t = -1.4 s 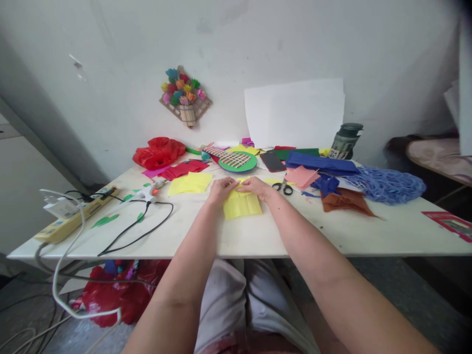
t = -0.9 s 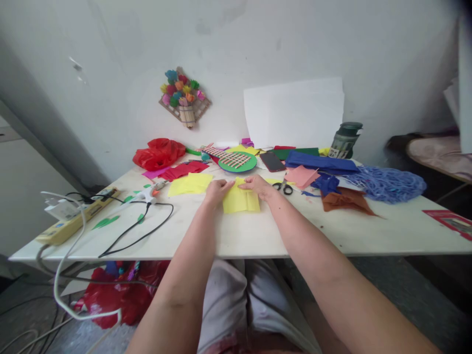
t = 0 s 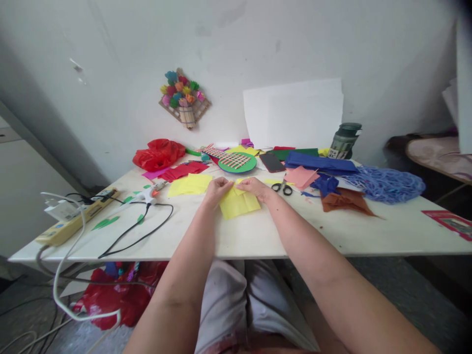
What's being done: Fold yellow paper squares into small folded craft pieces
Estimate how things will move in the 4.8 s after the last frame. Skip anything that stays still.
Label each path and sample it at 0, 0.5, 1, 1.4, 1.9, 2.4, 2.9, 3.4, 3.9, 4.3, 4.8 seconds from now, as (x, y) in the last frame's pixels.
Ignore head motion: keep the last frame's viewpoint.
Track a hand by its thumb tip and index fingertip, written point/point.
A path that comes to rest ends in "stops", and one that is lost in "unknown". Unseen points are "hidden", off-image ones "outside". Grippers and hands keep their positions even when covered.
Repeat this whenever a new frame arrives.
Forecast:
yellow paper square: (239, 202) (239, 202) (239, 200) (232, 180) (233, 184) (234, 187) (235, 189) (235, 190) (236, 192) stops
left hand: (234, 183)/(229, 188) (232, 183)/(228, 187) (233, 186)/(230, 190) (220, 174)/(218, 180) (224, 177)/(222, 184) stops
right hand: (236, 188)/(238, 190) (237, 186)/(238, 189) (239, 185)/(239, 187) (239, 178)/(236, 180) (236, 185)/(235, 184) (239, 180)/(239, 182) (239, 180)/(238, 179) (240, 181)/(237, 177) (239, 181)/(236, 175) (240, 185)/(234, 181) (240, 186)/(233, 184)

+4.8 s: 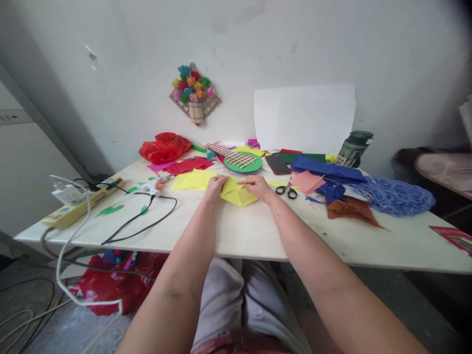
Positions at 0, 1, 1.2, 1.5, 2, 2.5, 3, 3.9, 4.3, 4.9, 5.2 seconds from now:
yellow paper square: (238, 193) (240, 194) (241, 194) (241, 195) (241, 196) (240, 196) (241, 197) (241, 195) (240, 192) (241, 188) (234, 176)
right hand: (244, 185)/(238, 183) (241, 182)/(240, 185) (241, 183)/(241, 185) (241, 183)/(242, 185) (240, 184)/(241, 186) (240, 184)/(242, 187) (242, 184)/(244, 188) (241, 183)/(243, 186) (244, 181)/(244, 182) (250, 174)/(247, 175) (247, 174)/(245, 177)

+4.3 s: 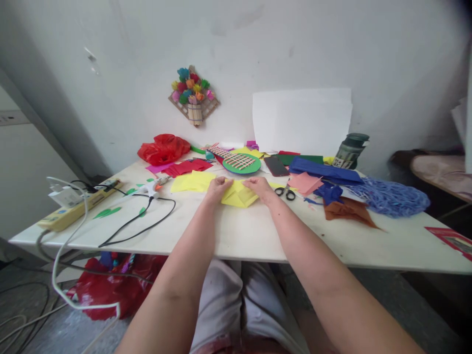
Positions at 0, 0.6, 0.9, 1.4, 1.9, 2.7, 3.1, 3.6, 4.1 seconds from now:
yellow paper square: (239, 194) (240, 190) (233, 178) (236, 183) (237, 188) (240, 189) (240, 189) (239, 191) (239, 193)
left hand: (234, 181)/(231, 185) (233, 181)/(231, 185) (224, 173)/(221, 178) (228, 176)/(229, 179) (231, 180)/(227, 183) (231, 183)/(231, 181) stops
right hand: (242, 183)/(242, 184) (249, 175)/(246, 176) (245, 176)/(243, 178) (244, 182)/(248, 182) (245, 183)/(247, 183) (248, 182)/(245, 179) (249, 183)/(245, 178) (250, 182)/(246, 180) (245, 182)/(245, 181)

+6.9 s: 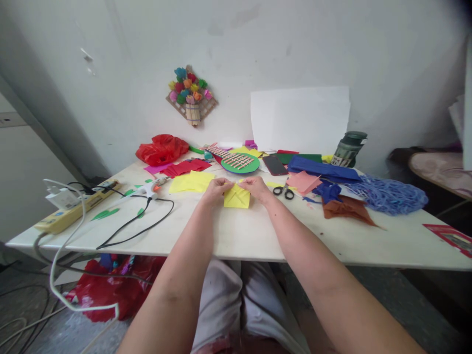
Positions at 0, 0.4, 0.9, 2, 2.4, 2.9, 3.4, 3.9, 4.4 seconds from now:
yellow paper square: (237, 197) (235, 197) (235, 186) (236, 186) (235, 186) (232, 183) stops
left hand: (234, 184)/(231, 187) (234, 186)/(230, 188) (232, 182)/(228, 173) (233, 185)/(234, 182) (233, 185)/(234, 182) (229, 182)/(228, 178) (227, 181)/(227, 177) (228, 182)/(227, 178) (230, 184)/(230, 180)
right hand: (238, 184)/(240, 187) (239, 184)/(239, 188) (242, 179)/(242, 183) (239, 182)/(238, 180) (239, 183)/(237, 181) (246, 184)/(237, 176) (239, 186)/(230, 184) (239, 187)/(229, 184) (233, 188)/(232, 187)

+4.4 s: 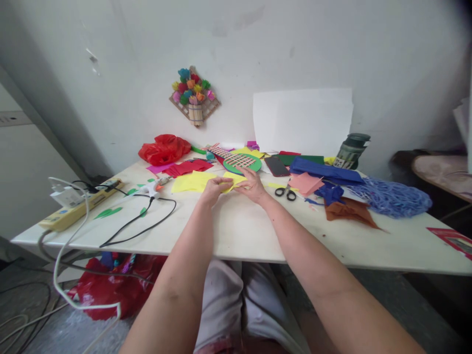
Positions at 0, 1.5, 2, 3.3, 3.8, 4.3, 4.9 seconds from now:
right hand: (235, 188)/(234, 188) (240, 183)/(241, 185) (243, 181)/(245, 174) (240, 187)/(241, 186) (242, 182)/(244, 182) (241, 183)/(241, 183) (243, 178)/(241, 184)

